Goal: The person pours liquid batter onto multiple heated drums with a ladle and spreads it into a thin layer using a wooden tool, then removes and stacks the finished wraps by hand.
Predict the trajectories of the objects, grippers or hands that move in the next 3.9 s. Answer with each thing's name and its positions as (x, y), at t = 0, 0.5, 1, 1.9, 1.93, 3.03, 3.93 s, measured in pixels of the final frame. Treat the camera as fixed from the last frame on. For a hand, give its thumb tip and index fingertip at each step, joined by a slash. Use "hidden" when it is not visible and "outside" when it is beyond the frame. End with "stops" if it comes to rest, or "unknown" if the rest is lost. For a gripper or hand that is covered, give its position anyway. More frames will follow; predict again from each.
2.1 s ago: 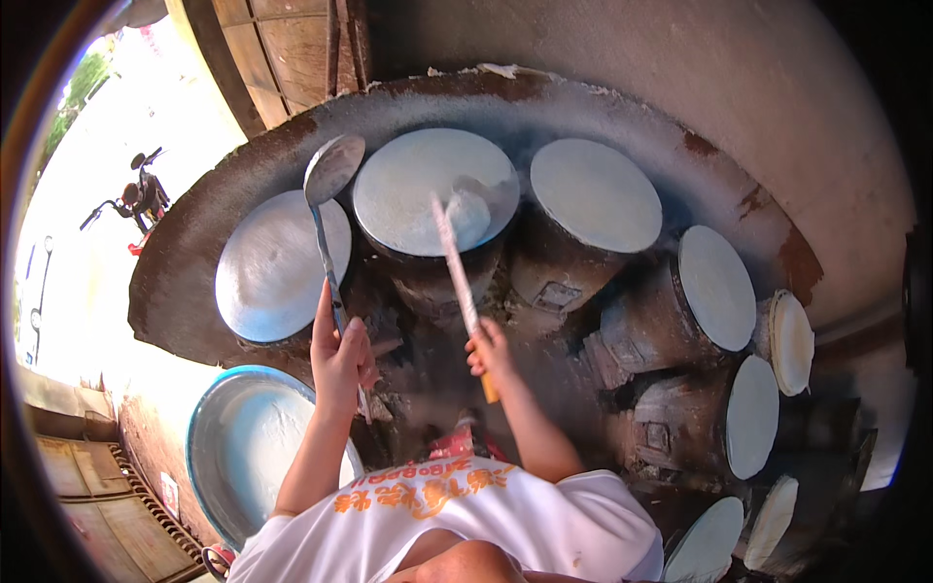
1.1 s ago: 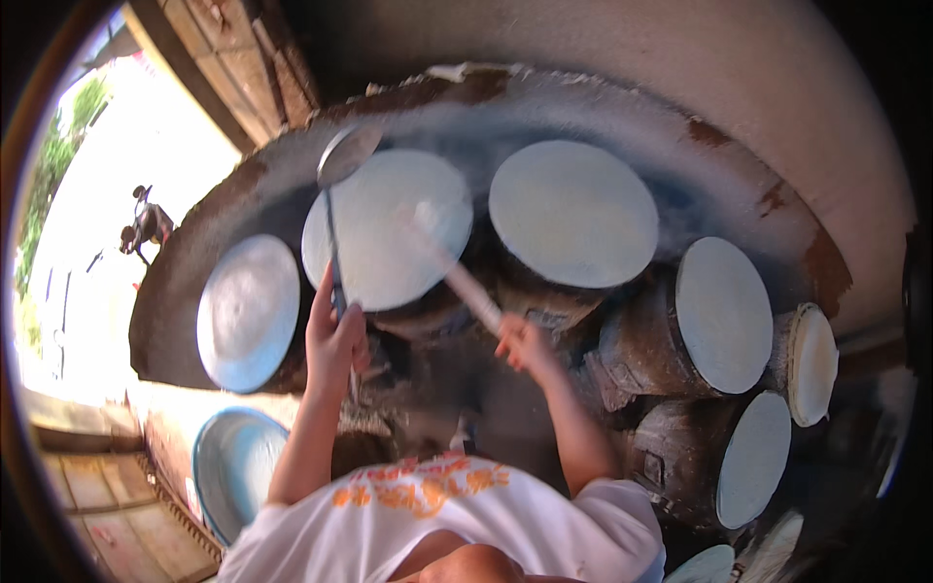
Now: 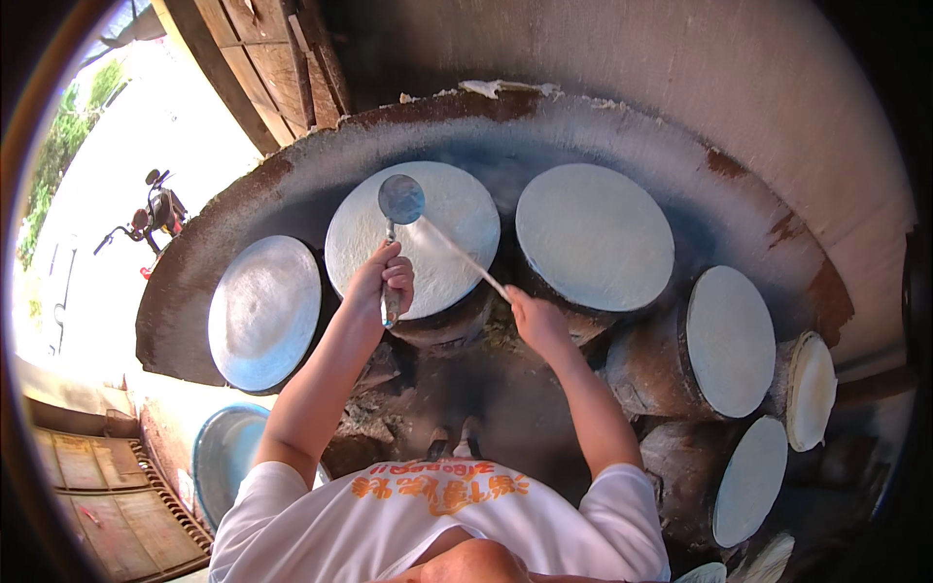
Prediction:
metal ladle: (392, 236) (399, 279) (209, 435) (272, 457) (265, 459) (178, 501) (252, 297)
flat wooden spreader stick: (469, 262) (448, 296) (336, 429) (319, 477) (314, 479) (233, 475) (335, 317)
left hand: (396, 244)/(390, 250) (394, 286)/(387, 310) (227, 470)/(218, 448) (278, 457)/(276, 455) (271, 459)/(269, 460) (194, 519)/(189, 513) (252, 310)/(250, 321)
right hand: (515, 307)/(512, 291) (477, 324)/(479, 302) (402, 446)/(392, 433) (324, 485)/(323, 476) (321, 487)/(320, 478) (268, 488)/(261, 485) (346, 358)/(346, 337)

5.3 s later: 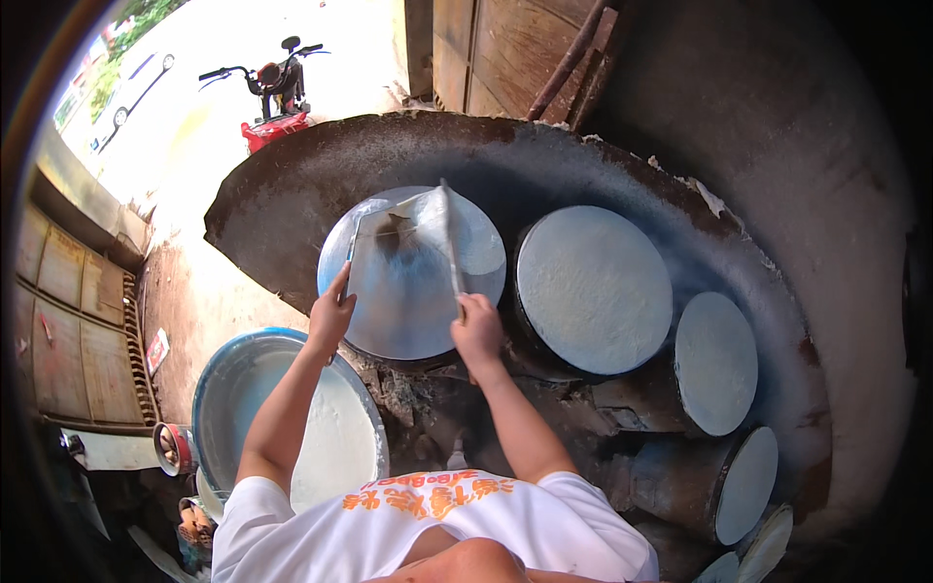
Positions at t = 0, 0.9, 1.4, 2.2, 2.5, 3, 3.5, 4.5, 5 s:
metal ladle: (351, 258) (329, 291) (300, 295) (293, 337) (315, 364) (336, 358) (227, 395) (318, 360) (416, 300)
flat wooden spreader stick: (455, 270) (461, 225) (447, 239) (409, 277) (434, 290) (438, 324) (354, 351) (453, 326) (471, 312)
left hand: (353, 296)/(346, 262) (325, 314)/(333, 342) (310, 329)/(303, 310) (316, 359)/(294, 342) (337, 384)/(317, 364) (349, 398)/(334, 369) (240, 428)/(237, 401) (327, 404)/(320, 362) (406, 346)/(404, 310)
right hand: (468, 315)/(466, 299) (489, 266)/(478, 252) (494, 269)/(480, 258) (479, 272)/(463, 268) (508, 298)/(489, 291) (513, 346)/(499, 339) (355, 375)/(359, 368) (475, 355)/(470, 339) (497, 348)/(498, 332)

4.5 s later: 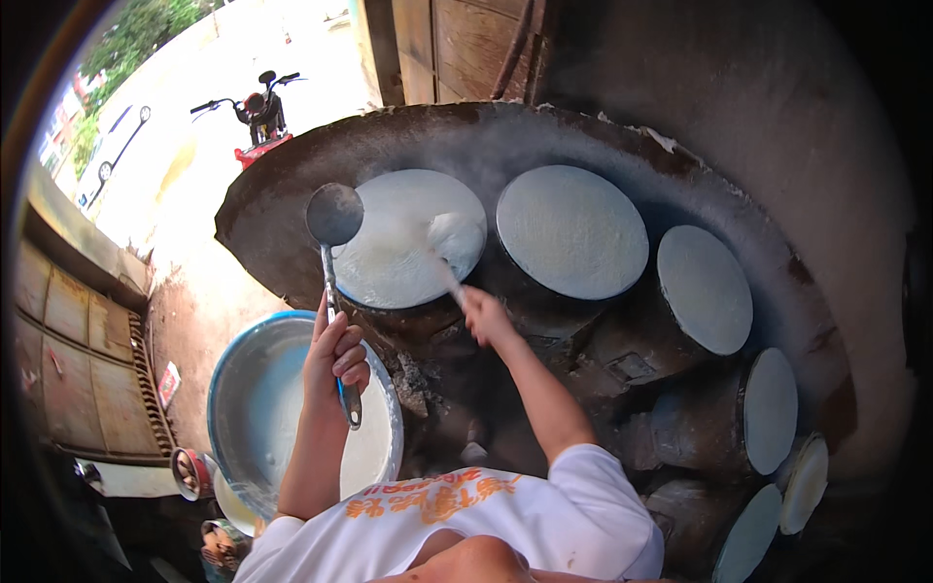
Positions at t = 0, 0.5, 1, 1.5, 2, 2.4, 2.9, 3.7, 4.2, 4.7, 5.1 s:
metal ladle: (329, 280) (410, 229) (410, 217) (402, 272) (290, 342) hidden hidden hidden hidden hidden hidden
flat wooden spreader stick: (449, 277) (463, 262) (469, 249) (413, 260) (481, 298) (672, 340) (701, 551) outside outside hidden hidden
left hand: (337, 317)/(331, 287) (404, 263)/(402, 241) (410, 218)/(406, 232) (414, 282)/(413, 289) (291, 359)/(284, 381) (472, 393)/(474, 381) (746, 487)/(746, 481) outside outside outside unknown
right hand: (472, 300)/(466, 288) (491, 292)/(491, 279) (501, 281)/(499, 272) (461, 303)/(455, 290) (493, 339)/(491, 325) (653, 400)/(661, 386) (854, 414)/(858, 404) outside outside unknown

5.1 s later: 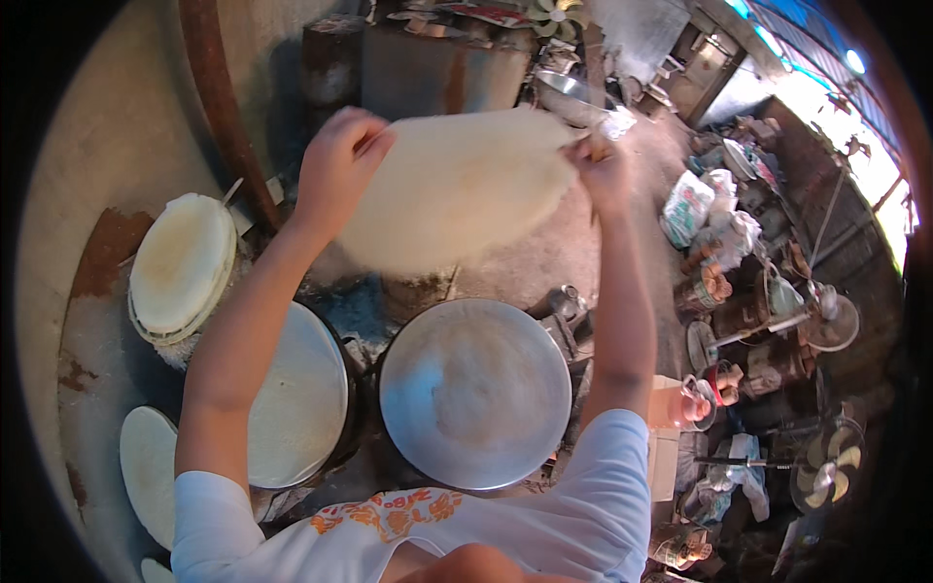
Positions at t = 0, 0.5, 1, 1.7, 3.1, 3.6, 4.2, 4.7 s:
flat wooden spreader stick: (548, 200) (521, 174) (372, 217) (125, 399) (92, 418) (91, 357) (105, 325) (195, 146)
thin round cooked wrap: (452, 189) (429, 193) stops
thin round cooked wrap: (149, 474) (149, 474) (149, 474) (149, 474) (166, 491) (139, 500) (118, 478) (128, 255)
left hand: (384, 148)/(376, 147) (360, 249)/(367, 239) (246, 442)/(244, 432) (150, 517)/(135, 510) (134, 498)/(138, 502) (131, 537)/(131, 539) (76, 495)/(81, 500) (110, 333)/(108, 326)
right hand: (557, 161)/(574, 162) (493, 229)/(485, 217) (419, 290)/(417, 279) (175, 414)/(175, 399) (137, 422)/(136, 410) (137, 424)/(138, 419) (132, 376)/(134, 359) (198, 212)/(187, 208)

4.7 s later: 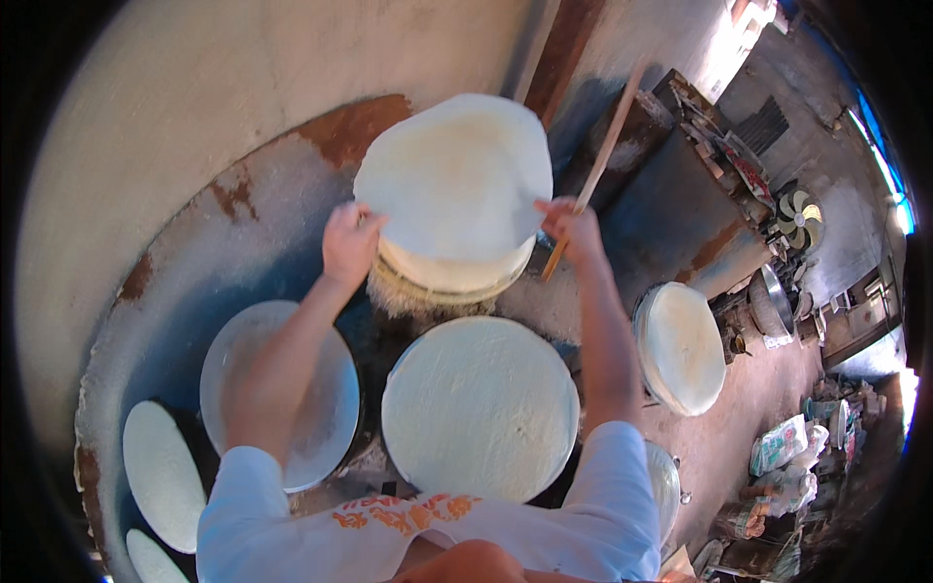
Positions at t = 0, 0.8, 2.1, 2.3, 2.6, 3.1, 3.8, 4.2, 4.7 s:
flat wooden spreader stick: (598, 168) (363, 302) outside outside outside outside hidden hidden outside
thin round cooked wrap: (456, 182) (445, 212) stops
left hand: (371, 229)/(377, 222) (398, 451)/(403, 434) outside outside outside outside unknown
right hand: (551, 219)/(547, 208) (364, 427)/(359, 412) outside outside outside outside unknown

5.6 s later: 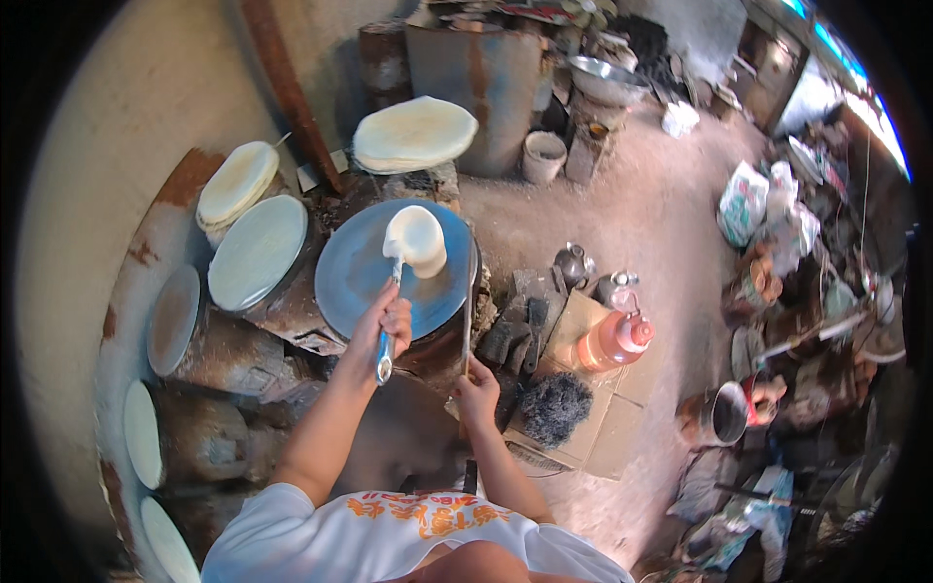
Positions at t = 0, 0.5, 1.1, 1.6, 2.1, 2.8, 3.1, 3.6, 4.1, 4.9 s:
metal ladle: (398, 274) (404, 246) (361, 239) (325, 238) (298, 260) (282, 271) (278, 272) (285, 316) (313, 324) (210, 286)
flat wooden spreader stick: (468, 324) (446, 260) (421, 263) (433, 254) (378, 255) (376, 244) (392, 231) (402, 287) (402, 291) (362, 328)
left hand: (392, 285)/(391, 286) (411, 262)/(413, 239) (359, 249)/(366, 234) (321, 250)/(329, 240) (296, 273)/(303, 261) (293, 288)/(280, 274) (293, 300)/(278, 280) (293, 344)/(286, 318) (315, 349)/(314, 321) (206, 316)/(218, 285)
right hand: (459, 374)/(467, 352) (432, 327)/(445, 305) (405, 329)/(413, 306) (426, 323)/(429, 301) (424, 301)/(416, 288) (431, 275)/(420, 269) (444, 268)/(434, 257) (474, 303)/(456, 290) (471, 346)/(459, 331) (342, 357)/(356, 349)

